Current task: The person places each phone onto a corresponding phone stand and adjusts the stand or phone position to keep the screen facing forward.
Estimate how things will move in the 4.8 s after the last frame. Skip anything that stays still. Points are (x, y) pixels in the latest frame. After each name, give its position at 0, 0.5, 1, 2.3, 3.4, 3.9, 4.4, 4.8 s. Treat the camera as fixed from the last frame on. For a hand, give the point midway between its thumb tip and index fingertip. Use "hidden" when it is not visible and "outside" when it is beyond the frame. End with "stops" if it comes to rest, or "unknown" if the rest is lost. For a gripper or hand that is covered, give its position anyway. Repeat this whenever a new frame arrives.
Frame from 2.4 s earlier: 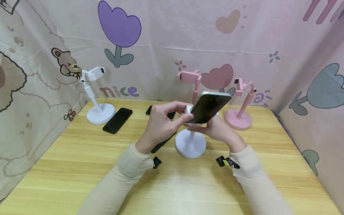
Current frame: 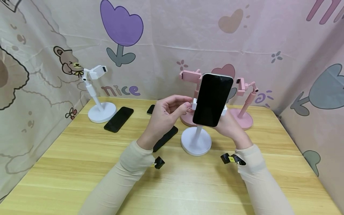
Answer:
white phone stand: (198, 130) (205, 128) (214, 124) (224, 114) (226, 109) stops
smartphone with pale silver edge: (213, 100) (222, 98) (235, 94) (246, 85) (246, 79) stops
right hand: (201, 112) (207, 113) (215, 115) (223, 103) (228, 96) (247, 98) (254, 94) (254, 93)

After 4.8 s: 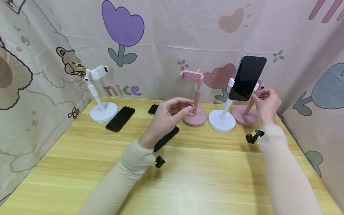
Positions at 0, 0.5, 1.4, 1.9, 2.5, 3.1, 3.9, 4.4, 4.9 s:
pink phone stand: (251, 104) (251, 104) (263, 108) (266, 112) (267, 119) (262, 126) (249, 132) (237, 134) (217, 134)
left hand: (189, 107) (188, 106) (188, 106) (189, 108) (189, 110) (188, 110) (184, 108) (183, 107) (182, 106)
right hand: (255, 92) (256, 92) (266, 96) (269, 101) (272, 108) (271, 116) (259, 123) (244, 126) (223, 126)

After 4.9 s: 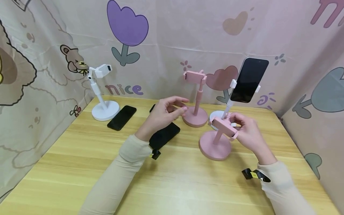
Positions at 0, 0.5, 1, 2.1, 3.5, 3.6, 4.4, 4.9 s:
pink phone stand: (219, 134) (206, 133) (201, 130) stops
left hand: (185, 106) (185, 106) (185, 107) (180, 110) (159, 130) (158, 132) (157, 139) (155, 144)
right hand: (224, 127) (210, 124) (204, 119) (202, 118) (190, 149) (188, 150) (180, 153) (178, 154)

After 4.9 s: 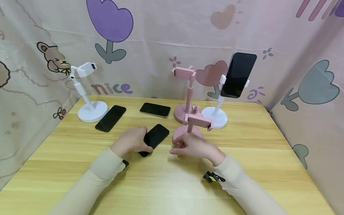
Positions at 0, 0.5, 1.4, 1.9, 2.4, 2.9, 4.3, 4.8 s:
black smartphone: (154, 139) (152, 144) (150, 145) (147, 144) (145, 142) (144, 142) (147, 141) (149, 135)
left hand: (145, 145) (145, 147) (141, 149) (131, 140) (128, 134) (130, 130) (132, 129) (127, 125)
right hand: (170, 153) (162, 154) (154, 146) (148, 143) (139, 141) (136, 143) (137, 138) (140, 124)

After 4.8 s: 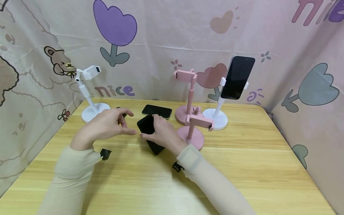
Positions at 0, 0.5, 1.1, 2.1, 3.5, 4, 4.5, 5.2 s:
black smartphone: (152, 135) (146, 135) (147, 131) (166, 118) (216, 95) (225, 93) (227, 92) (231, 94)
left hand: (130, 126) (125, 123) (128, 122) (140, 119) (164, 126) (173, 126) (183, 122) (187, 122)
right hand: (143, 125) (139, 125) (138, 124) (161, 110) (218, 80) (224, 81) (228, 82) (232, 82)

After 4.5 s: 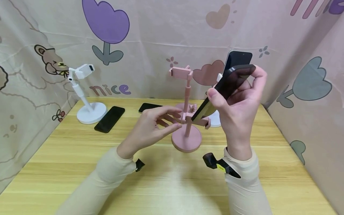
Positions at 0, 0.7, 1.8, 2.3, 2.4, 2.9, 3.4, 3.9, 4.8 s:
black smartphone: (223, 90) (226, 92) (225, 101) (227, 101) (226, 102) (223, 103) (216, 105) (219, 106) (213, 107)
right hand: (223, 79) (228, 79) (223, 91) (224, 92) (224, 93) (220, 95) (211, 95) (217, 95) (208, 99)

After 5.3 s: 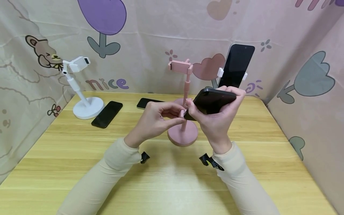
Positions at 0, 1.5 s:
black smartphone: (211, 102) (203, 108)
right hand: (203, 93) (194, 105)

